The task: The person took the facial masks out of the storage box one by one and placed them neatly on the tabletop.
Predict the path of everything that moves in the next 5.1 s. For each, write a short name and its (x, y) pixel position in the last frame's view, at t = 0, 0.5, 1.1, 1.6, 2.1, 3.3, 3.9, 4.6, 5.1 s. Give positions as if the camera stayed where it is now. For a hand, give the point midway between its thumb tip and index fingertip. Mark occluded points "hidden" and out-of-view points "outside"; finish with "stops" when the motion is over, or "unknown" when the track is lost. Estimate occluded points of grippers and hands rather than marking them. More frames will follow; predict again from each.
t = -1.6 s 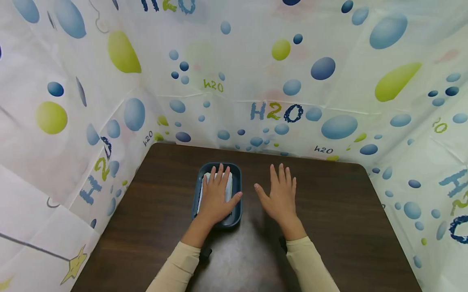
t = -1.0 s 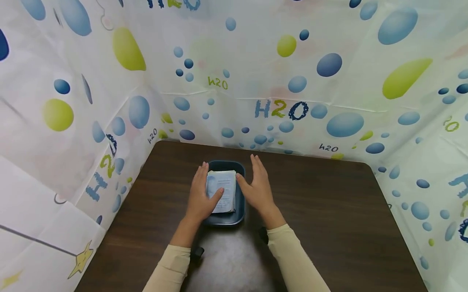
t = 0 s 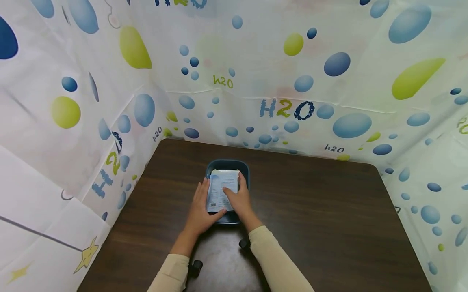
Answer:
pale blue facial mask packet: (222, 191) (220, 194) (220, 194) (226, 187) (247, 166) (260, 180) stops
right hand: (227, 179) (222, 182) (219, 188) (225, 180) (247, 160) (262, 177) (261, 179) (264, 176) (262, 161)

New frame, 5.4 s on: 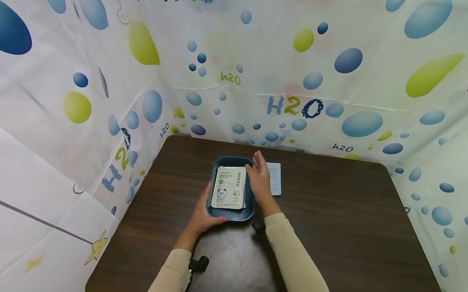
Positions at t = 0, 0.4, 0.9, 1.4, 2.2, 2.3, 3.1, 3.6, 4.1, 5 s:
cream facial mask packet with cartoon bear: (229, 187) (229, 187) (228, 188) (227, 188) (229, 181) (231, 179) (265, 153) (290, 159) (299, 179) (300, 183)
right hand: (248, 158) (236, 169) (233, 174) (227, 179) (230, 172) (233, 170) (269, 148) (293, 153) (304, 174) (302, 179)

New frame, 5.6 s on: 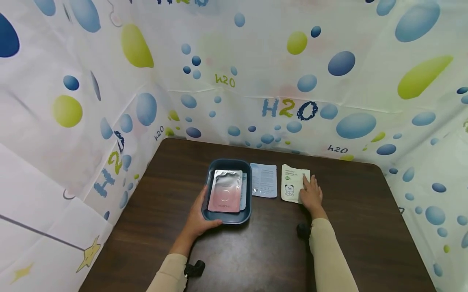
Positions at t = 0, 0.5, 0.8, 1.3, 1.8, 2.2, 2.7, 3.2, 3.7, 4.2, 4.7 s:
right hand: (299, 181) (300, 180) (302, 177) (304, 159) (269, 153) (242, 161) (229, 175) (226, 177) stops

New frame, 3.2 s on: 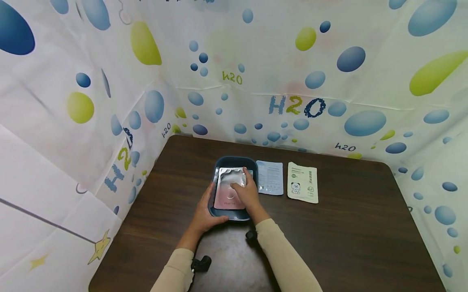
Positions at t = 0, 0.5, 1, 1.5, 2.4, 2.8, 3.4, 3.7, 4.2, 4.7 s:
pink and silver facial mask packet: (230, 188) (228, 187) (229, 186) (230, 184) (240, 169) (262, 157) (301, 150) (317, 154) (334, 169) (336, 186)
right hand: (233, 175) (230, 176) (229, 178) (230, 175) (244, 163) (266, 152) (306, 144) (324, 147) (339, 161) (341, 180)

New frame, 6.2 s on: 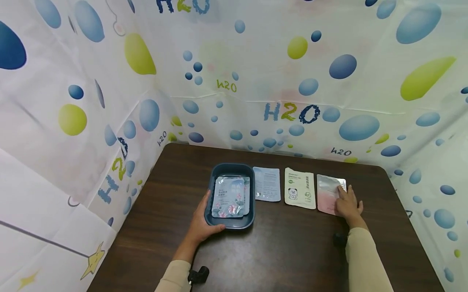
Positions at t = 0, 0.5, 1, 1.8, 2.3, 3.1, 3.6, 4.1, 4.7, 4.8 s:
blue floral facial mask packet: (228, 196) (228, 196) (228, 196) (228, 196) (228, 196) (227, 197) (226, 198) (227, 195) (232, 186) (236, 185)
right hand: (334, 192) (334, 194) (339, 175) (281, 149) (241, 165) (223, 189) (223, 187) (225, 183) (234, 172) (239, 170)

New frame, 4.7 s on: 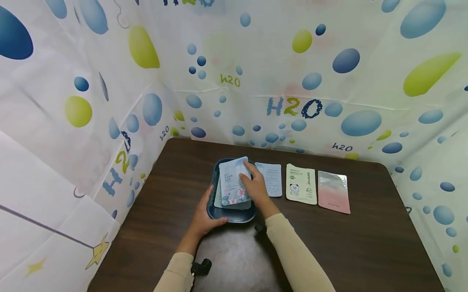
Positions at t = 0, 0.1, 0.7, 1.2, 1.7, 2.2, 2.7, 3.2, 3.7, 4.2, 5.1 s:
blue floral facial mask packet: (235, 181) (238, 179) (267, 175) (273, 197) (268, 212) stops
blue-green floral facial mask packet: (225, 204) (225, 204) (225, 204) (225, 204) (225, 204) (225, 204) (225, 204) (225, 204) (225, 204) (225, 204) (225, 188)
right hand: (237, 167) (241, 165) (271, 164) (278, 186) (271, 204) (269, 209) (270, 210) (270, 207) (265, 185) (244, 171) (226, 181)

